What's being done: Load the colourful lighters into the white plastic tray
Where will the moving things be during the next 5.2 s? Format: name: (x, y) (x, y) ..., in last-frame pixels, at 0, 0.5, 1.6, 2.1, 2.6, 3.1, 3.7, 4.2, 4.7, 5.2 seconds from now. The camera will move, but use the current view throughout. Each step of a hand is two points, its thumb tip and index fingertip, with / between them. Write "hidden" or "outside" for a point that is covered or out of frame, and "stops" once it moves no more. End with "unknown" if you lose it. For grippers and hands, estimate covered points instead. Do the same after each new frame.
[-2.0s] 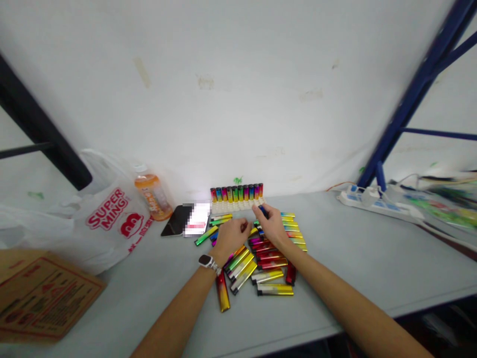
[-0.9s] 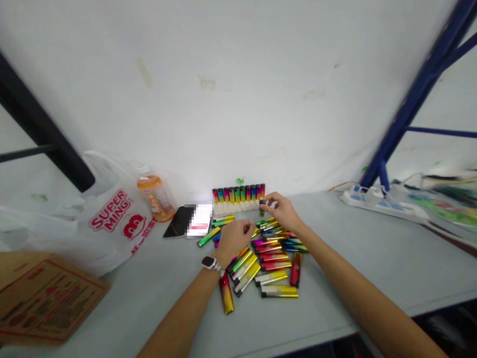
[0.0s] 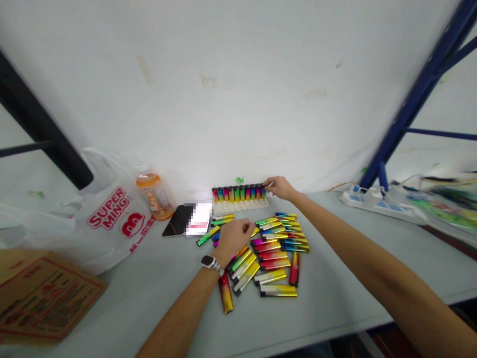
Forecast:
blue and yellow lighter: (285, 215) hidden (273, 207) (271, 206) (268, 210) (269, 213) (271, 216) (271, 215) (271, 215) (260, 218)
left hand: (254, 223)/(249, 235) (255, 222)/(249, 234) (267, 226)/(262, 218) (261, 222)/(257, 220) (258, 220)/(258, 222) (259, 220)/(260, 223) (260, 221)/(261, 224) (261, 214)/(261, 218) (262, 216)/(263, 218) (258, 212)/(255, 211)
right hand: (267, 189)/(263, 187) (270, 199)/(268, 185) (273, 213)/(269, 211) (266, 210)/(264, 208) (265, 196)/(264, 214) unknown

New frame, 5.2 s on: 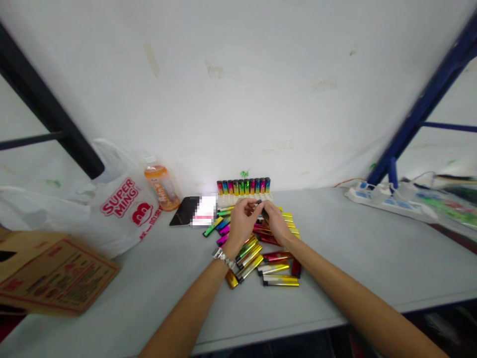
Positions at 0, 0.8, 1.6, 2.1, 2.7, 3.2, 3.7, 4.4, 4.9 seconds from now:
blue and yellow lighter: (263, 211) (210, 301) (210, 301) (208, 302) (209, 237) (228, 197) (228, 189) stops
green and yellow lighter: hidden hidden hidden (242, 220) (242, 220) (242, 220) (242, 220) (243, 213) (243, 204)
left hand: (261, 205)/(258, 204) (236, 200)/(239, 205) (227, 204)/(229, 209) (221, 201)/(224, 204) (205, 198)/(210, 202) (223, 195)/(223, 193) (227, 188)/(232, 188) (229, 191)/(234, 184) (232, 208)/(239, 196)
right hand: (263, 203)/(261, 210) (249, 238)/(244, 236) (239, 221)/(248, 219) (223, 287)/(215, 280) (218, 239)/(221, 241) (238, 206)/(237, 205) (250, 208)/(250, 213) (241, 217)/(249, 217) (242, 209)/(248, 214)

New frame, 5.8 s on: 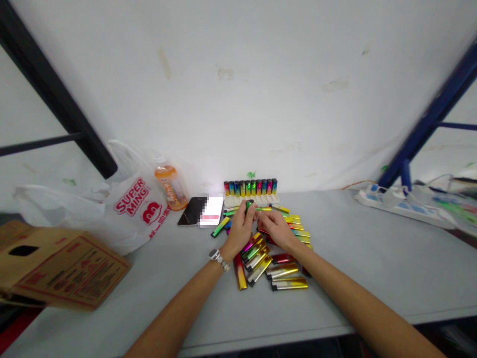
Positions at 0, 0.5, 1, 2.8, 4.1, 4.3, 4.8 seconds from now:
green and yellow lighter: (249, 207) (251, 216) (250, 215) (247, 208) (229, 191) stops
left hand: (255, 206)/(257, 211) (259, 211)/(254, 226) (259, 211)/(254, 224) (240, 204)/(246, 219) (232, 217)/(229, 231) (225, 217)/(225, 228) (220, 217)/(220, 225)
right hand: (256, 213)/(261, 229) (260, 212)/(263, 229) (258, 213)/(263, 230) (249, 201)/(251, 199) (229, 187)/(232, 188) (232, 193)/(229, 182) (234, 218)/(230, 213)

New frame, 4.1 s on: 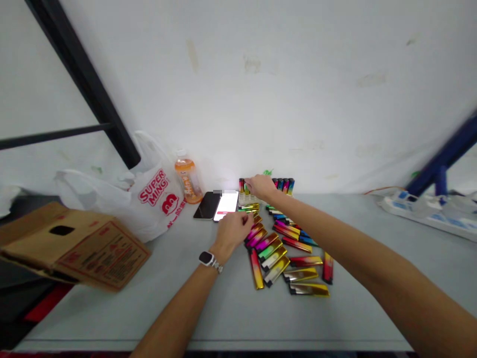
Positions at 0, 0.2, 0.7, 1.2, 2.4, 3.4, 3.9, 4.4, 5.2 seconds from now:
green and yellow lighter: (249, 206) (249, 206) (249, 206) (251, 200) (270, 213) (266, 212) (267, 213) (262, 207) (256, 199)
left hand: (251, 213)/(247, 227) (244, 213)/(243, 224) (238, 212)/(238, 220) (243, 206)/(243, 208) (276, 210)/(270, 223) (271, 209)/(267, 221) (277, 209)/(269, 222) (268, 203)/(265, 213) (261, 198)/(260, 202)
right hand: (247, 183)/(249, 184) (250, 189)/(247, 178) (251, 214)/(247, 209) (253, 207)/(256, 208) (281, 217)/(281, 225) (279, 220)/(277, 226) (279, 222)/(278, 230) stops

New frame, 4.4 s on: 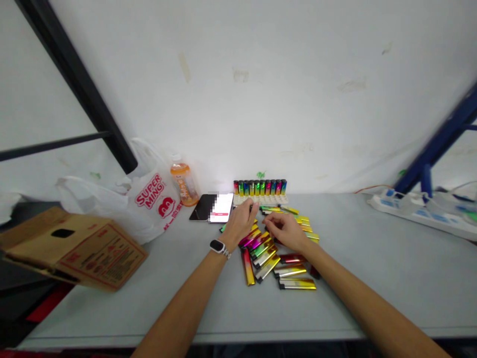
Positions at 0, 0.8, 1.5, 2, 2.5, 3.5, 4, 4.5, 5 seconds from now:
green and yellow lighter: (250, 208) (245, 201) (235, 189) stops
silver and gold lighter: (243, 206) (243, 206) (243, 206) (243, 206) (243, 206) (236, 206) (249, 202) (251, 199) (256, 211)
left hand: (257, 204)/(254, 213) (251, 199)/(250, 203) (238, 187)/(236, 189) (239, 187)/(240, 188) (236, 188)/(239, 186) (231, 208)/(235, 202) (250, 206)/(250, 202) (255, 195)/(254, 193) (263, 209)/(258, 222)
right hand: (266, 223)/(266, 230) (266, 224)/(265, 231) (263, 227)/(263, 233) (263, 228)/(263, 233) (262, 228)/(263, 234) (241, 209)/(240, 207) (251, 211)/(251, 215) (267, 203)/(264, 208) (268, 206)/(266, 221)

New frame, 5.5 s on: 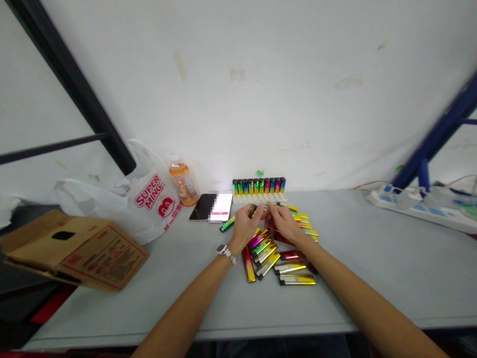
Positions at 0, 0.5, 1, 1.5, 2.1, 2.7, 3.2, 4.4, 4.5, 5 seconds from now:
silver and gold lighter: (252, 211) (251, 209) (252, 206) (252, 205) (242, 196) (241, 188) stops
green and yellow lighter: (267, 206) (267, 206) (267, 206) (267, 206) (266, 205) (263, 199) (266, 194) (261, 203) (259, 207) (252, 210)
left hand: (262, 205)/(255, 219) (257, 206)/(253, 219) (258, 205)/(254, 205) (250, 197)/(260, 203) (245, 191)/(244, 187) (244, 187)/(245, 185) (245, 186)/(246, 185) (257, 197)/(261, 218) (260, 199)/(263, 218) (258, 209)/(261, 219)
right hand: (268, 204)/(262, 222) (268, 204)/(260, 222) (263, 210)/(265, 223) (263, 210)/(266, 224) (265, 206)/(264, 203) (264, 207)/(262, 204) (262, 197)/(262, 194) (261, 207)/(259, 197) (266, 208)/(262, 196) (273, 207)/(264, 200)

